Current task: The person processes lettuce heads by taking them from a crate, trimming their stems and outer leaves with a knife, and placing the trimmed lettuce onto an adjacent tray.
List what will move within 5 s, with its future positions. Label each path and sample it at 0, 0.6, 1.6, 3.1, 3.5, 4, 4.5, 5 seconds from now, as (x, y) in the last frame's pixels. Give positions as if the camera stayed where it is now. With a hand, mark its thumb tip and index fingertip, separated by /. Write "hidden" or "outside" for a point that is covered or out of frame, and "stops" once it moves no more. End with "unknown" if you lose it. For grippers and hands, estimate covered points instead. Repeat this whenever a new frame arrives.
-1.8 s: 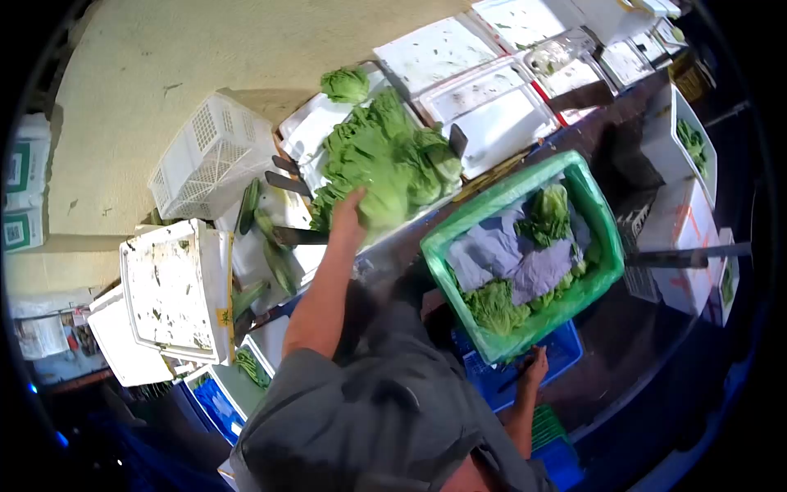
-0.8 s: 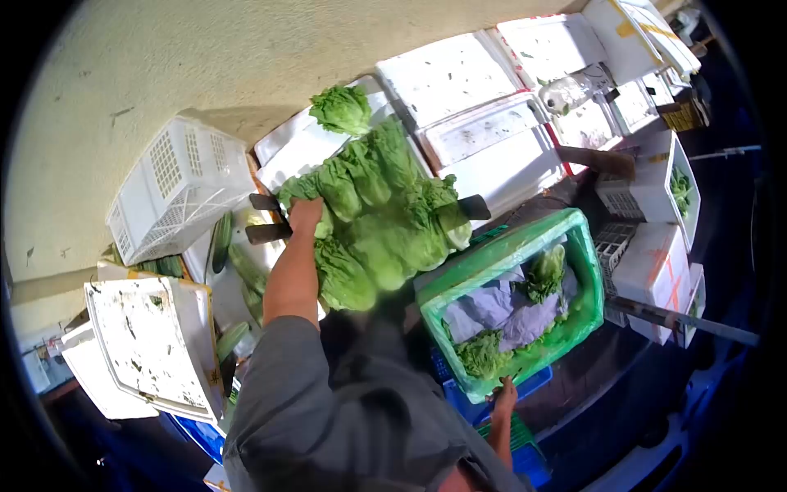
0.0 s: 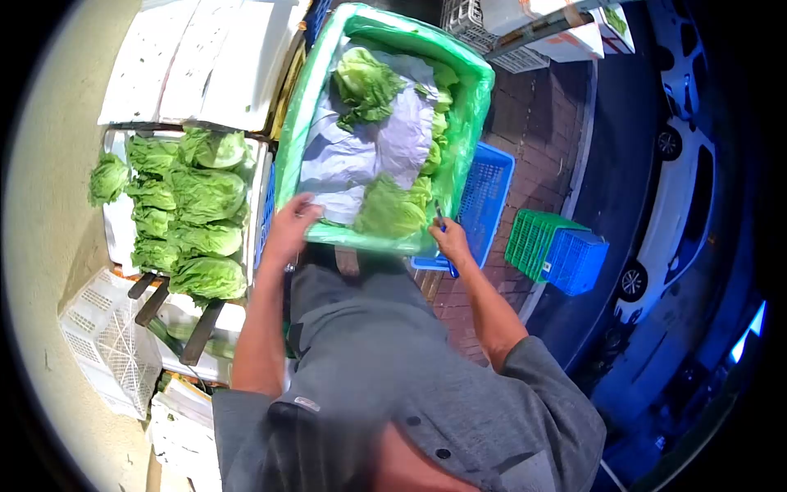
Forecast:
long green lettuce head: (389, 207) (389, 207) (389, 207) (407, 195) (445, 176) (455, 185) (460, 191) (456, 192)
blue-handled knife: (445, 240) (449, 260) (391, 267) (451, 249) (507, 244) stops
left hand: (316, 211)/(310, 200) (409, 271)/(406, 241) (394, 284)/(387, 260) (397, 199)/(415, 199) (447, 180)/(460, 180) (458, 192)/(474, 192) (463, 200)/(479, 198) (455, 197)/(471, 197)
right hand: (432, 228)/(437, 222) (445, 261)/(446, 249) (424, 220)/(427, 211) (437, 251)/(449, 232) (494, 249)/(515, 228) (489, 255)/(512, 225) (497, 255)/(516, 228) (502, 253)/(515, 229)

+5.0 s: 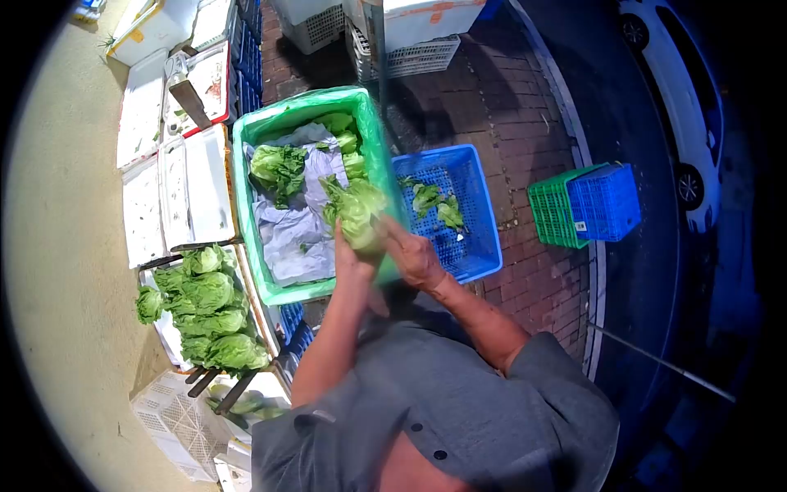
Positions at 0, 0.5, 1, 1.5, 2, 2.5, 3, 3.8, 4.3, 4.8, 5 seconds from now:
long green lettuce head: (357, 212) (339, 220) (278, 266) (232, 350) (222, 368) (225, 361) (217, 366) (230, 371) stops
round leafy lettuce head: (278, 171) (278, 171) (278, 171) (278, 171) (278, 171) (278, 171) (278, 171) (272, 166) (287, 163) (302, 218) (305, 211)
blue-handled knife: (381, 230) (450, 253) (420, 271) (228, 348) hidden hidden hidden hidden hidden hidden hidden
left hand: (335, 218)/(360, 209) (368, 235)/(355, 214) (255, 290)/(262, 271) (227, 367)/(226, 369) (213, 387)/(209, 402) (226, 377)/(219, 383) (203, 369)/(193, 374) (207, 359)/(196, 369) (224, 315)/(221, 310) (266, 229)/(293, 210) (266, 223)/(291, 204)
right hand: (384, 243)/(386, 214) (468, 212)/(438, 220) (401, 223)/(398, 231) (233, 365)/(216, 339) (226, 366)/(224, 350) (230, 370)/(221, 357) (232, 343)/(231, 332) (246, 182)/(253, 164) (267, 172)/(272, 159) (289, 234)/(278, 211) (299, 242)/(297, 210)

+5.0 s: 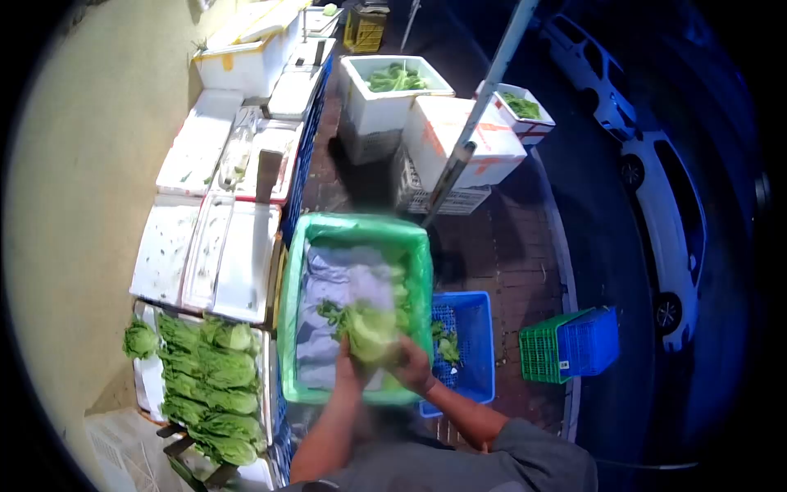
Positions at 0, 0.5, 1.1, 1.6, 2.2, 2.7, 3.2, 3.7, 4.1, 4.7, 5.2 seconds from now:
round leafy lettuce head: (368, 331) (370, 341) (378, 340) (389, 344) (391, 354) (388, 353) (386, 352) (386, 355) (381, 354) (185, 356) (173, 333)
blue-handled knife: hidden (472, 372) (467, 397) (468, 362) (439, 381) (436, 378) (436, 374) (438, 369) (487, 387) (447, 383) (311, 348)
left hand: (342, 334)/(363, 323) (354, 350)/(370, 336) (367, 351)/(383, 339) (377, 356)/(388, 342) (379, 364)/(390, 351) (375, 361)/(387, 349) (378, 362)/(387, 351) (378, 362)/(387, 352) (358, 363)/(365, 354) (164, 369)/(170, 366) (152, 335)/(154, 332)
right hand: (382, 362)/(391, 335) (482, 350)/(464, 365) (464, 378)/(461, 381) (471, 371)/(459, 364) (443, 389)/(453, 362) (437, 390)/(448, 359) (441, 385)/(445, 360) (443, 378)/(442, 357) (498, 344)/(476, 354) (450, 357)/(440, 369) (408, 367)/(410, 374)

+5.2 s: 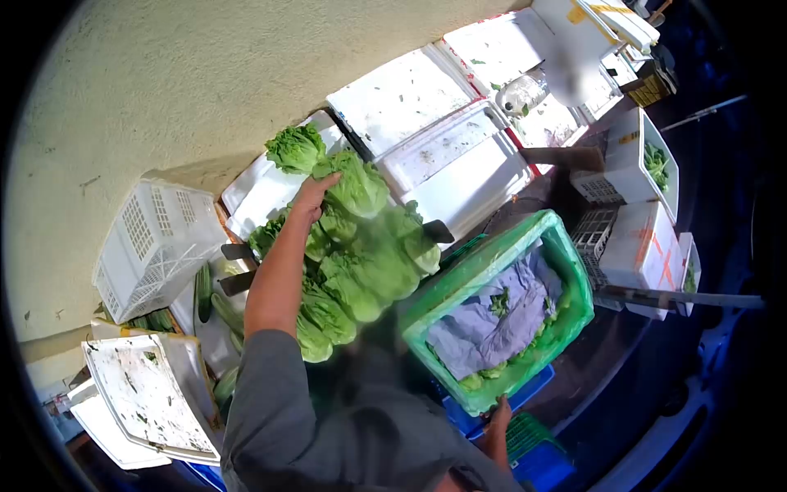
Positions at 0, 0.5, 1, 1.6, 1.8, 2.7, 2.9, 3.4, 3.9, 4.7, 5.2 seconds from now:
round leafy lettuce head: (353, 184) (336, 191) (304, 210) (307, 205) (309, 201) (333, 185) (348, 179) (363, 182) (361, 180) (359, 182) (367, 178)
blue-handled knife: (485, 332) (436, 159) (377, 151) (379, 151) (380, 149) (370, 119) (369, 119) (363, 122) (364, 125) (366, 126) (369, 130)
left hand: (339, 173)/(337, 168) (329, 177)/(329, 175) (297, 201)/(301, 196) (299, 196)/(301, 192) (302, 191)/(305, 187) (329, 171)/(328, 166) (352, 162)/(346, 159) (369, 159)/(350, 157) (363, 165)/(349, 152) (349, 153)/(337, 147) (364, 162)/(348, 147)
right hand: (505, 395)/(496, 398) (429, 170)/(439, 173) (356, 151)/(368, 147) (359, 147)/(369, 146) (359, 144)/(370, 143) (358, 126)/(375, 123) (357, 125)/(375, 123) (357, 128)/(373, 126) (355, 128)/(373, 128) (353, 130)/(373, 130) (356, 133)/(376, 134)

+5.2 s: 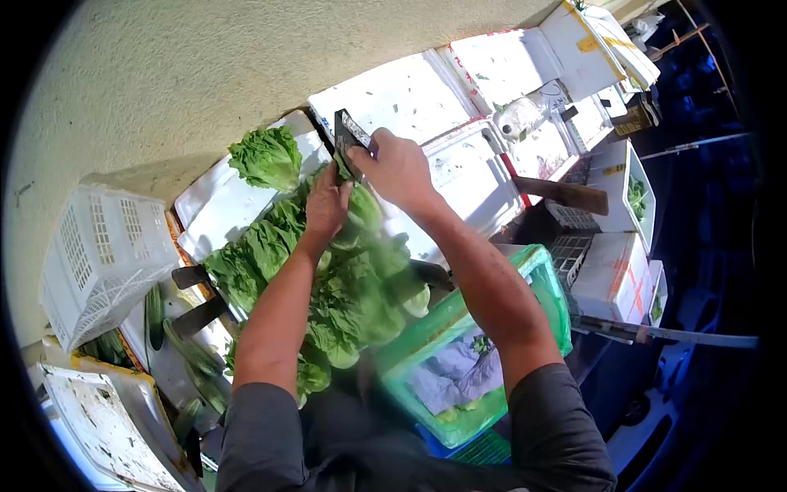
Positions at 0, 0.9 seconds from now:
blue-handled knife: (370, 149) (494, 223)
left hand: (350, 183)/(331, 162) (322, 127)/(308, 112)
right hand: (354, 152)/(378, 155) (476, 221)/(478, 226)

